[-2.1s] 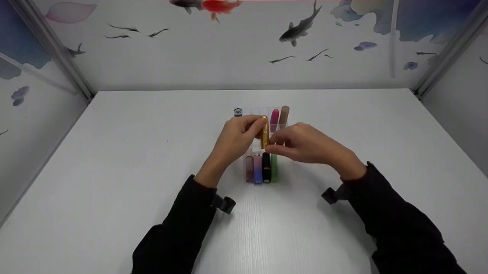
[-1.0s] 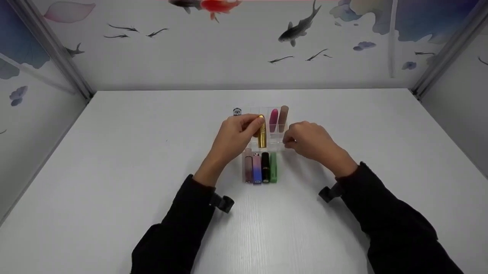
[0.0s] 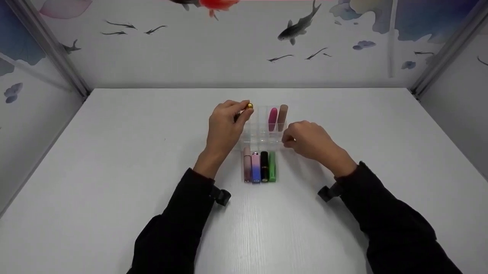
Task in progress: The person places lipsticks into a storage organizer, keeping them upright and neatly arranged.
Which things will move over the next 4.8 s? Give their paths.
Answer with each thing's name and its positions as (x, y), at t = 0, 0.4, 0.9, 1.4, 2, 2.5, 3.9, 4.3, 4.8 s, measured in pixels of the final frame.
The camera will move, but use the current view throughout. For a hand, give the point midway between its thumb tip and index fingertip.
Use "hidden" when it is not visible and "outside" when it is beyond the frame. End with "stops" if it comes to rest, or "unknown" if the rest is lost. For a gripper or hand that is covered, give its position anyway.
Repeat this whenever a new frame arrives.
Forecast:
left hand: (256, 108) (254, 109) (252, 110) (251, 114) (250, 114) (249, 112) (244, 138) (244, 139) (244, 144)

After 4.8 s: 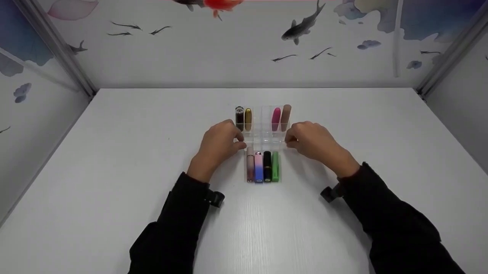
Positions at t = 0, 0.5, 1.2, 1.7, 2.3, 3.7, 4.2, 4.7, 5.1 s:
green lipstick: (275, 167) (275, 167) (275, 167) (275, 167) (275, 167) (277, 167) (280, 169) (282, 172) (283, 173)
right hand: (290, 146) (291, 146) (290, 146) (290, 146) (290, 145) (280, 158) (281, 162) (286, 162) (288, 163)

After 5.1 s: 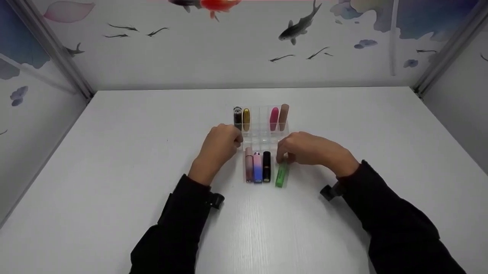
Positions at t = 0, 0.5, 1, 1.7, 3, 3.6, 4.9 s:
green lipstick: (282, 173) (278, 168) (276, 162) (272, 144) (266, 133) stops
left hand: (244, 143) (244, 143) (245, 143) (261, 138) (259, 140) stops
right hand: (287, 163) (287, 160) (285, 158) (285, 143) (282, 136) (282, 135) (280, 131)

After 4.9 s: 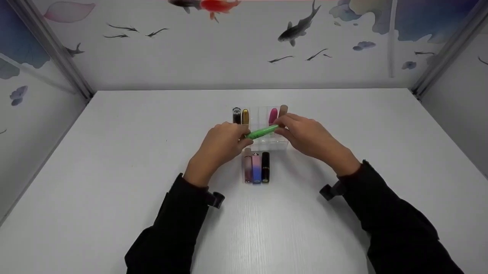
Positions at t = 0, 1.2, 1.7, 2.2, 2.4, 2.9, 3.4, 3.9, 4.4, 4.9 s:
green lipstick: (263, 132) (270, 137) (272, 139) (273, 142) (273, 143) (274, 144) (274, 145) (276, 133) (274, 112) (266, 108)
left hand: (255, 142) (267, 154) (269, 159) (267, 162) (268, 163) (273, 165) (273, 165) (275, 157) (252, 140) (242, 144)
right hand: (279, 132) (279, 127) (279, 129) (277, 132) (275, 131) (273, 133) (272, 133) (275, 122) (275, 97) (265, 100)

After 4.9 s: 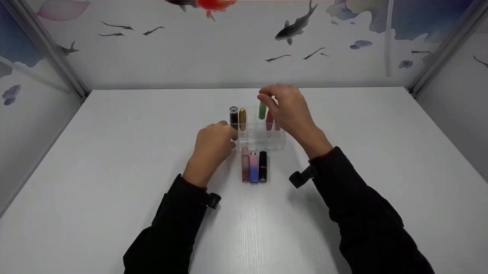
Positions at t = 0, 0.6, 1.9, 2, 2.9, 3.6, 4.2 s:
green lipstick: (263, 107) (261, 115) stops
right hand: (262, 99) (260, 107) (281, 107) (282, 112) (285, 143) stops

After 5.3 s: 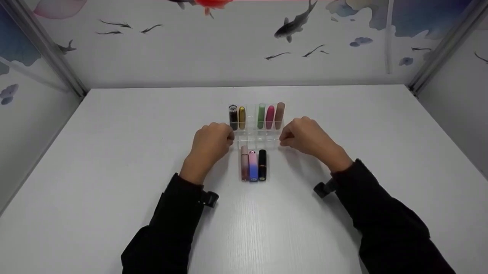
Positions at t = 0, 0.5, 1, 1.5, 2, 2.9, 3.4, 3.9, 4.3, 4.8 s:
dusty pink lip gloss tube: (245, 164) (245, 164) (245, 164) (229, 168) (228, 167) (244, 153) (253, 137) (253, 120) stops
left hand: (236, 141) (240, 142) (244, 152) (239, 153) (238, 154) (253, 141) (255, 125) (250, 112) stops
right hand: (284, 144) (284, 144) (284, 145) (284, 145) (284, 145) (284, 145) (284, 145) (284, 145) (283, 137) (268, 137)

